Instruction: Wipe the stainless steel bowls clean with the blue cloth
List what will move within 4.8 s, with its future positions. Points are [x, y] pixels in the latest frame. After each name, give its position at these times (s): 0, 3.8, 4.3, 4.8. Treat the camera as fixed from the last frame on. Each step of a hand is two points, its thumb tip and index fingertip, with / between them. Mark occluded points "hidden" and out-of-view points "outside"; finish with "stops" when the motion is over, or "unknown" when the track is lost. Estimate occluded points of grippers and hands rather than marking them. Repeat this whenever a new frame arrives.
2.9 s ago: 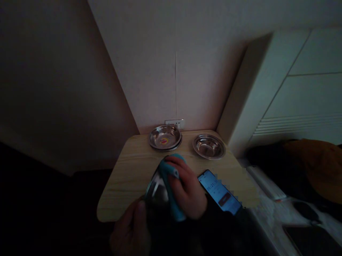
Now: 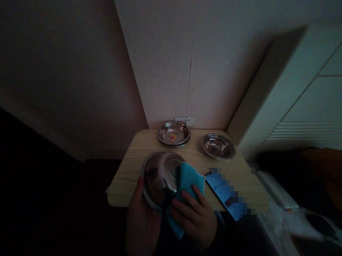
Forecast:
large stainless steel bowl: [165, 181] [172, 174] [172, 177] [172, 179]
blue cloth: [186, 192] hidden [186, 167] [192, 175]
left hand: [147, 181]/[156, 173] [148, 174]/[156, 166] unknown

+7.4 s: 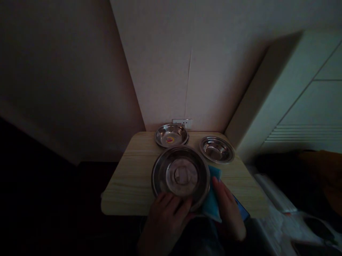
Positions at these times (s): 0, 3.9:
large stainless steel bowl: [181, 178] [183, 195]
blue cloth: [213, 193] [157, 189]
left hand: [191, 213]/[192, 199] [148, 192]/[160, 186]
right hand: [206, 192]/[205, 175] [159, 201]/[151, 184]

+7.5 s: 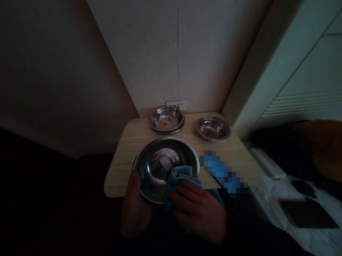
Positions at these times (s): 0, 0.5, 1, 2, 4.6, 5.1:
large stainless steel bowl: [167, 169] [174, 169] [180, 170] [172, 166] hidden [176, 153]
blue cloth: [180, 183] [188, 178] [174, 166] [169, 157] [171, 144] [176, 156]
left hand: [138, 170]/[148, 162] [144, 170]/[149, 162] [151, 171]/[156, 164] [150, 170]/[153, 163] unknown
right hand: [174, 213]/[174, 215] [184, 211]/[174, 207] [166, 170]/[161, 166] [168, 159]/[166, 154] [171, 154]/[167, 153] [177, 157]/[171, 153]

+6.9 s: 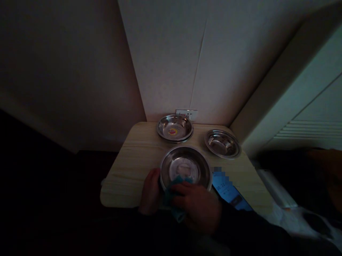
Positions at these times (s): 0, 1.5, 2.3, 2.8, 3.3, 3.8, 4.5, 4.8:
blue cloth: [178, 196] [178, 171] [176, 194] [188, 198] [197, 181] [200, 174] [182, 166] [175, 191]
right hand: [180, 212]/[172, 208] [178, 169]/[177, 169] [180, 198]/[175, 195] [189, 209]/[179, 203] [201, 198]/[188, 191] [204, 188]/[196, 188] [177, 172]/[173, 166] [178, 197]/[172, 193]

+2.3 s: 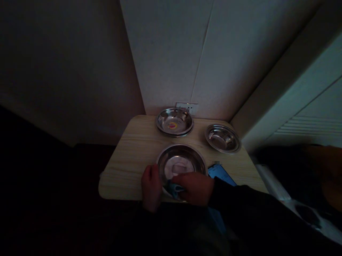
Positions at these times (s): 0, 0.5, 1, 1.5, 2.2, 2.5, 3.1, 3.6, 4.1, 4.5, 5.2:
blue cloth: [174, 188] [186, 192] [196, 175] [198, 168] [180, 160] [173, 184] [166, 175] [185, 149] [127, 145] [119, 169] [119, 158]
left hand: [156, 164]/[160, 172] [152, 163]/[155, 171] [155, 163]/[157, 170] [159, 163]/[161, 172] [155, 160]/[161, 165] [153, 160]/[158, 166] [155, 159]/[159, 166] [159, 160]/[156, 162] [110, 166]/[110, 161] [114, 164]/[111, 149] [111, 157]/[106, 151]
right hand: [178, 191]/[173, 188] [187, 202]/[177, 196] [199, 191]/[186, 185] [202, 182]/[194, 182] [175, 166]/[171, 160] [176, 191]/[170, 187] [170, 179]/[164, 175] [184, 135]/[178, 138] [136, 130]/[135, 137] [100, 151]/[100, 151] [115, 132]/[119, 129]

